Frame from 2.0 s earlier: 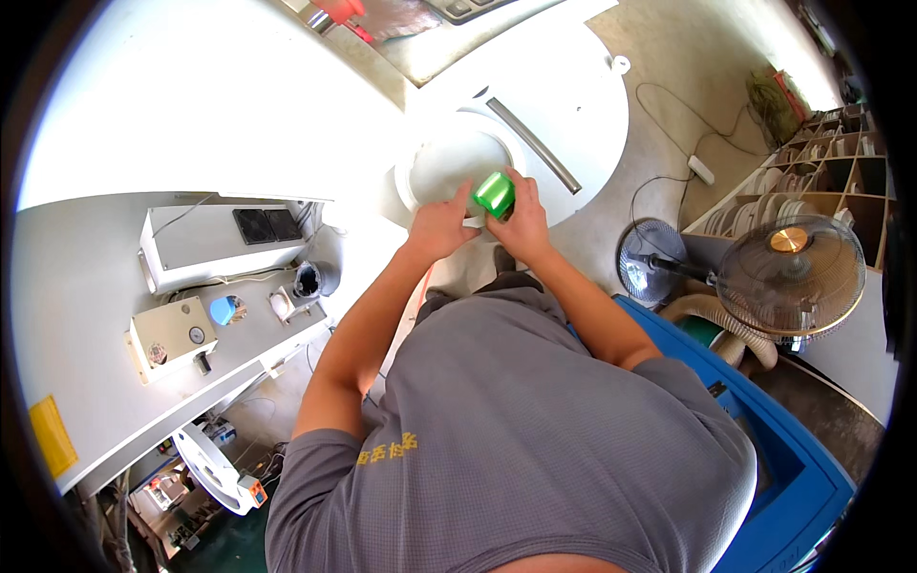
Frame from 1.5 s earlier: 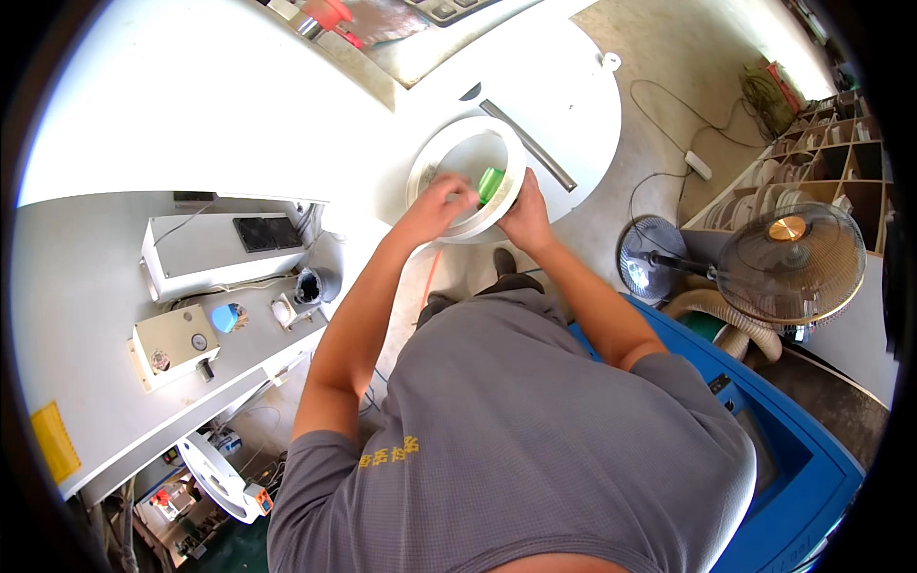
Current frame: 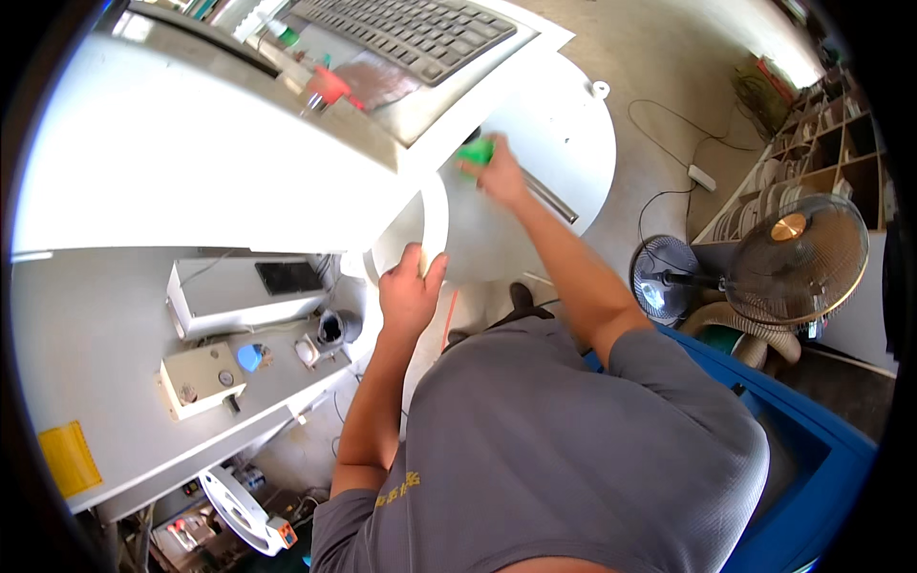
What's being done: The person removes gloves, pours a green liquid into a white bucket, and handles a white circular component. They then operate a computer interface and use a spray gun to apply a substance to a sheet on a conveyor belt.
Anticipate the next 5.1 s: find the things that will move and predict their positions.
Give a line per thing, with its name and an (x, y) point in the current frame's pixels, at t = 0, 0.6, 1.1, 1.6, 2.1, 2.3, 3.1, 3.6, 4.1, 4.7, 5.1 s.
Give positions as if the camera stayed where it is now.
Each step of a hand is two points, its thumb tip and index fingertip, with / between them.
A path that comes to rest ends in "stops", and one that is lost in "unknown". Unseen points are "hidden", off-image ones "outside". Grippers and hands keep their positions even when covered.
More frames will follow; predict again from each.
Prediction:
green spindle roller: (476, 150) (458, 149) (444, 149) hidden hidden hidden hidden hidden hidden hidden hidden
white edge banding roll: (415, 229) (408, 416) (449, 439) (405, 465) (419, 485) (383, 521) (332, 543) (294, 549) (294, 504) (311, 474) (324, 453)
large white perforated reel tray: (241, 510) (241, 510) (241, 510) (241, 510) (241, 510) (243, 507) (240, 481) (230, 483) stops
crumpled clear plastic wrap: hidden hidden outside outside outside outside outside outside outside outside (271, 553)
left hand: (441, 257)/(424, 253) (404, 408)/(408, 416) (432, 432)/(447, 441) (393, 464)/(401, 464) (421, 486)/(430, 486) (381, 520)/(391, 523) (337, 547)/(340, 548) (297, 554)/(301, 551) (375, 551)/(371, 553) outside (277, 550)/(274, 546)
right hand: (456, 163)/(484, 146) (473, 110)/(474, 114) (442, 273)/(439, 277) (331, 407)/(330, 405) (274, 509)/(265, 513) (274, 522)/(262, 523) (259, 487)/(253, 490) (264, 512)/(261, 521) (288, 500)/(287, 497) (296, 425)/(297, 423) (326, 456)/(325, 453)

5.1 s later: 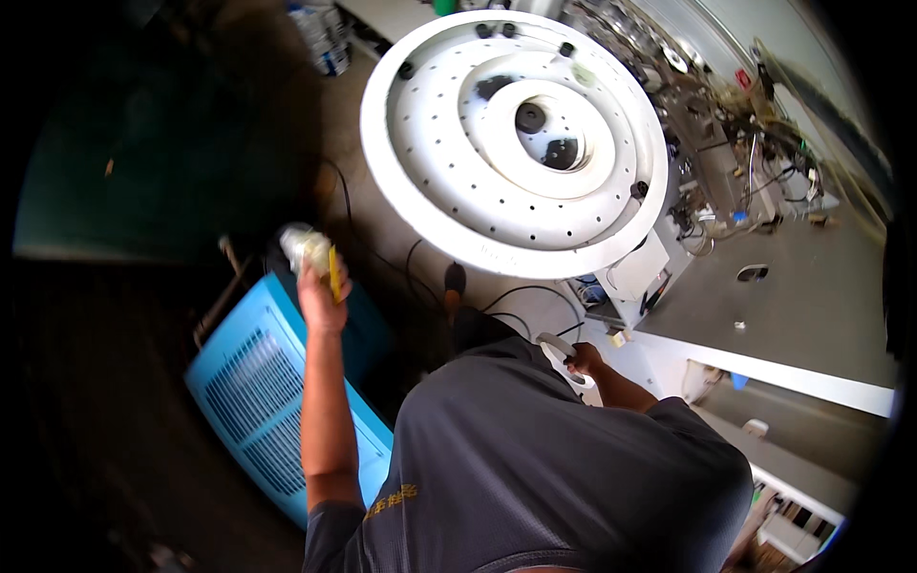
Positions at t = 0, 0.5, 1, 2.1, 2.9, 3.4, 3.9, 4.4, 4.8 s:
white edge banding roll: (566, 360) (501, 373) (441, 378) (389, 345) (392, 200) (399, 121) (392, 71) (375, 19) hidden
crumpled clear plastic wrap: (307, 249) (542, 165) (559, 11) (505, 106) (305, 1) (277, 2) outside outside (302, 18)
curled edge banding scrap with yellow tape: hidden hidden (488, 49) (565, 72) (344, 4) outside (290, 0) (298, 6) (320, 23)
left hand: (317, 262)/(323, 244) (503, 150)/(516, 151) (531, 31)/(544, 28) (501, 93)/(517, 107) (337, 4)/(339, 9) (300, 2)/(301, 7) outside (288, 4)/(295, 2) (302, 24)/(307, 26)
right hand: (566, 366)/(567, 363) (499, 375)/(502, 370) (437, 379)/(442, 380) (396, 334)/(399, 333) (416, 266)/(415, 267) (398, 126)/(389, 131) (382, 75)/(381, 77) (373, 20)/(374, 21) (353, 30)/(351, 36)

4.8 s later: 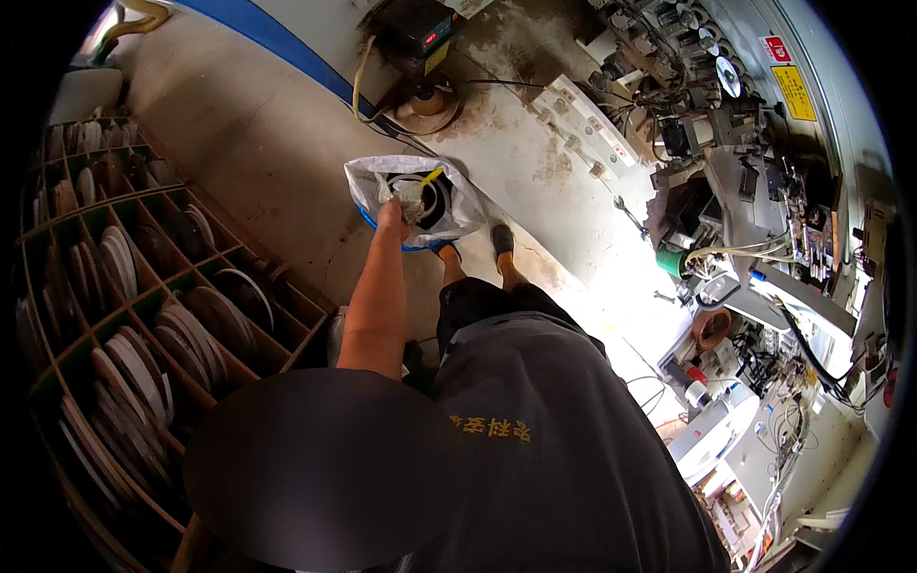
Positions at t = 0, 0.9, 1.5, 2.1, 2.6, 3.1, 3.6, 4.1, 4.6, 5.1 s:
white edge banding roll: hidden hidden hidden hidden (460, 293) (235, 222) (166, 147) hidden hidden hidden
crumpled clear plastic wrap: (401, 198) (498, 240) (381, 253) (401, 378) hidden hidden hidden hidden hidden hidden
curled edge banding scrap with yellow tape: (430, 183) (527, 174) (432, 239) stops
left hand: (395, 194)/(403, 191) (474, 246)/(489, 218) (378, 246)/(384, 234) (395, 381)/(392, 381) (373, 379)/(384, 377) (228, 280)/(243, 264) (145, 188)/(160, 178) unknown
right hand: (605, 370)/(601, 374) (585, 364)/(583, 365) (611, 324)/(610, 318) (616, 268)/(617, 258) (489, 291)/(496, 285) (210, 192)/(217, 209) (140, 115)/(148, 122) (210, 12)/(215, 24) (208, 3)/(214, 7) (161, 40)/(167, 40)

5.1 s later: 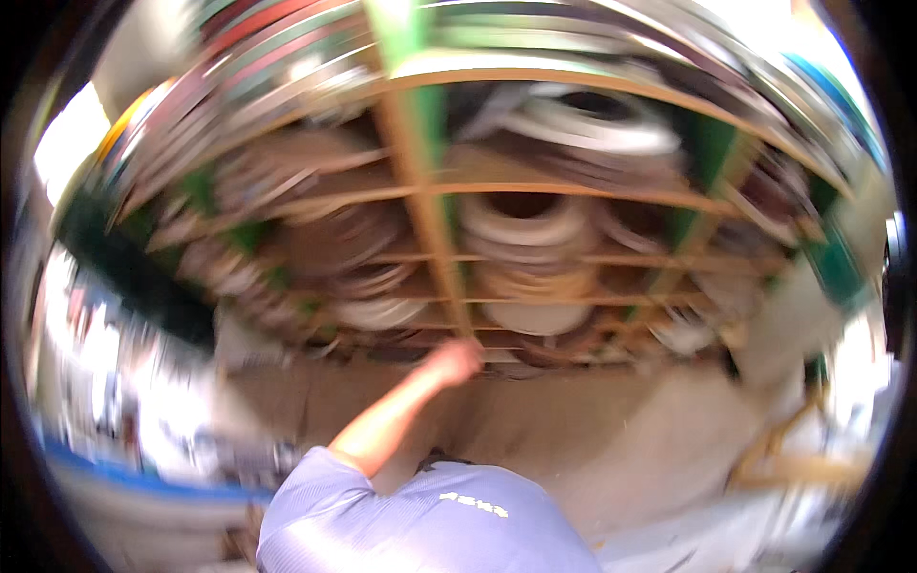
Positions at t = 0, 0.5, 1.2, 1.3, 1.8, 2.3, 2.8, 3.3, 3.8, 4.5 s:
oil can with long black spout: (215, 485) (215, 485) (215, 485) (215, 485) (225, 493) (240, 497) (180, 441) (148, 391) (144, 369) (140, 347)
left hand: (477, 363)/(476, 355) (324, 523)/(326, 523) (231, 451)/(234, 455) (223, 457)/(226, 463) (238, 500)/(245, 508) (249, 505)/(255, 509) (187, 445)/(188, 451) (157, 394)/(156, 400) (146, 363)/(144, 369) (146, 349)/(145, 355)
right hand: (592, 518)/(586, 519) (488, 372)/(490, 380) (268, 353)/(274, 357) (258, 354)/(263, 358) (217, 338)/(222, 340) (192, 361)/(196, 361) (184, 358)/(188, 359) (162, 326)/(165, 327) (133, 300)/(132, 300) (147, 293)/(153, 292)

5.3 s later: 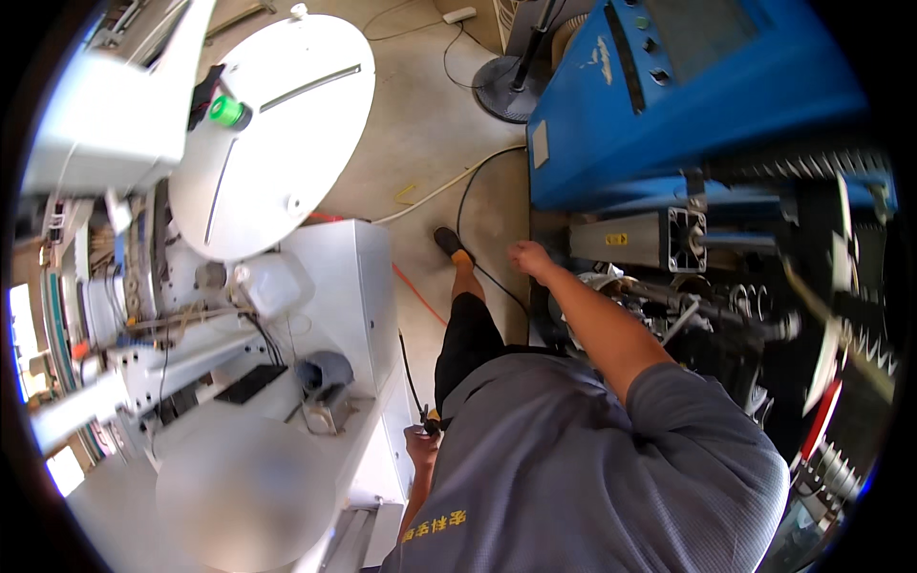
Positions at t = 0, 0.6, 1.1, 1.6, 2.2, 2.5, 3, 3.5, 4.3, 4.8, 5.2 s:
oil can with long black spout: (428, 424) (418, 398) (416, 382) (414, 362) (412, 238) (414, 173) (419, 80) (378, 35) (328, 10) (334, 24) (324, 27)
green air blow gun: hidden (540, 113) (535, 118) (424, 108) outside outside (205, 12) (176, 127) (164, 103) stops
black computer mouse: hidden hidden hidden hidden (73, 173) (73, 173) (73, 173) (73, 173) (81, 196) stops
left hand: (438, 430)/(418, 430) (414, 413)/(412, 413) (423, 397)/(414, 397) (426, 383)/(407, 380) (435, 284)/(422, 296) (414, 215)/(406, 231) (450, 88)/(457, 106) (393, 45)/(411, 55) (338, 17)/(360, 14) (341, 30)/(360, 29) (328, 34)/(349, 36)
right hand: (509, 251)/(509, 255) (503, 164)/(502, 171) (497, 153)/(492, 156) (467, 141)/(462, 146) (366, 3)/(361, 6) outside (238, 5)/(227, 18) (203, 118)/(207, 121) (79, 186)/(71, 200) (83, 188)/(79, 200) (82, 186)/(78, 197)

